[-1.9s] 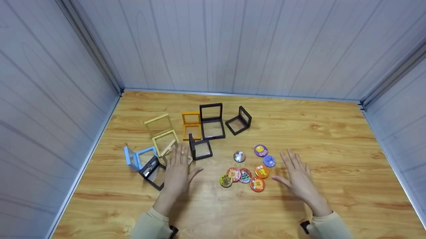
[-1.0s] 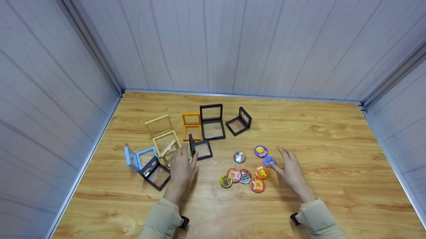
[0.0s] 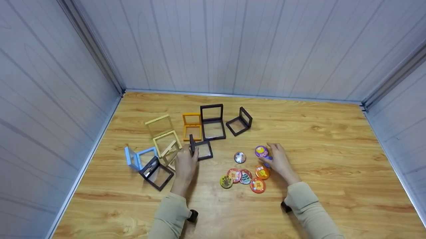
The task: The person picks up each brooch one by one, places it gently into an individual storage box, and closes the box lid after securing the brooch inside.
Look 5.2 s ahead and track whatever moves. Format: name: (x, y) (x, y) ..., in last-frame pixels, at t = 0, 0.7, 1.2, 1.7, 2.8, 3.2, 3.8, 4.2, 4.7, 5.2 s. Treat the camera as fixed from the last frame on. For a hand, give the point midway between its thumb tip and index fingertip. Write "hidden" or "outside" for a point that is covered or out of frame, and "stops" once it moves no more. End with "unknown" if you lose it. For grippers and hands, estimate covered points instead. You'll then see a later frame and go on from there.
small black display box: (200, 149) (205, 152) (210, 154) (215, 157) (221, 160) stops
purple and yellow round brooch: (262, 151) (261, 151) (261, 152) (260, 153) (246, 153) (236, 156) (226, 160) (224, 160) stops
left hand: (192, 146) (196, 148) (200, 148) (206, 149) (212, 148) stops
right hand: (262, 149) (257, 150) (257, 150) (257, 151) (244, 153) (233, 155) (222, 158) stops

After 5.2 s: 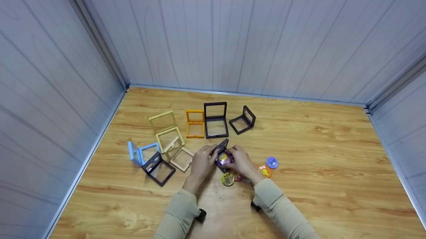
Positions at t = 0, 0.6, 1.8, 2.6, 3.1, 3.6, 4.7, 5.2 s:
small black display box: (224, 157) (225, 157) (226, 158) (225, 158) (225, 158) (225, 158) (229, 151) (238, 146)
purple and yellow round brooch: (224, 159) (225, 159) (226, 160) (225, 158) (226, 158) (225, 158) (229, 150) (238, 145)
left hand: (216, 146) (215, 147) (220, 156) (223, 168) (223, 168) (224, 166) (219, 147) (228, 130)
right hand: (222, 157) (230, 157) (232, 160) (232, 160) (232, 160) (231, 157) (233, 155) (241, 151)

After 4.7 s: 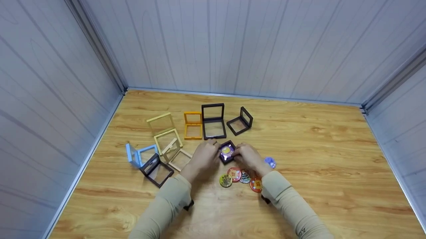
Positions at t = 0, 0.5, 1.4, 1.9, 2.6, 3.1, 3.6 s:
small black display box: (227, 152) (236, 147) (251, 142) (258, 140) (270, 139) (274, 139) (276, 137)
purple and yellow round brooch: (227, 151) (236, 146) (251, 141) (259, 139) (270, 137) (274, 138) (276, 136)
small black display box: (240, 122) (240, 122) (240, 122) (243, 121) (239, 121) (239, 124) (240, 135)
left hand: (217, 148) (226, 131) (243, 115) (247, 116) (250, 116) (246, 121) (244, 125)
right hand: (231, 156) (239, 152) (251, 147) (260, 145) (270, 144) (274, 143) (275, 142)

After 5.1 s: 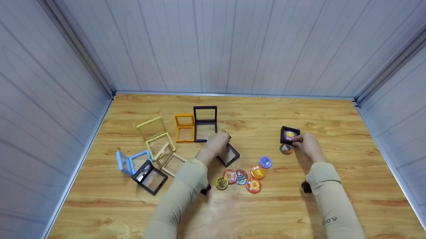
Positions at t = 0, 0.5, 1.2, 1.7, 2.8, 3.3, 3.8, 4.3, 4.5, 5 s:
small black display box: (290, 136) (296, 140) (303, 144) (307, 145) stops
purple and yellow round brooch: (290, 135) (296, 139) (303, 143) (307, 144) stops
grey and white round brooch: (286, 149) (286, 149) (286, 149) (286, 149) (286, 149) (285, 151) (284, 150) (272, 150) (263, 150) (246, 151)
left hand: (226, 140) (224, 143) (227, 143) (225, 141) (220, 149) stops
right hand: (291, 140) (295, 144) (303, 149) (309, 150) (287, 149) (284, 149) (282, 150) (270, 149) (261, 150) (245, 151)

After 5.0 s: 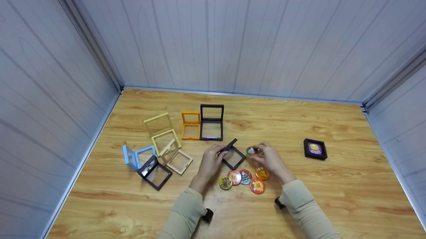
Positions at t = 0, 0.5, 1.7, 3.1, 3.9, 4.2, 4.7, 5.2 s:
grey and white round brooch: (252, 151) (238, 155) (232, 157) stops
left hand: (225, 148) (225, 148) (225, 148) (227, 153) (234, 166) (234, 166) (233, 166) (234, 161)
right hand: (250, 151) (236, 153) (230, 154) (239, 157) stops

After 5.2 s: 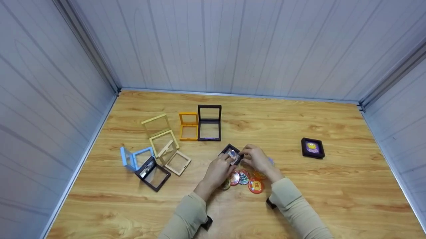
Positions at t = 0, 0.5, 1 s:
small black display box: (231, 155) (232, 155) (240, 150)
grey and white round brooch: (232, 155) (232, 154) (240, 149)
left hand: (232, 161) (218, 148) (206, 129)

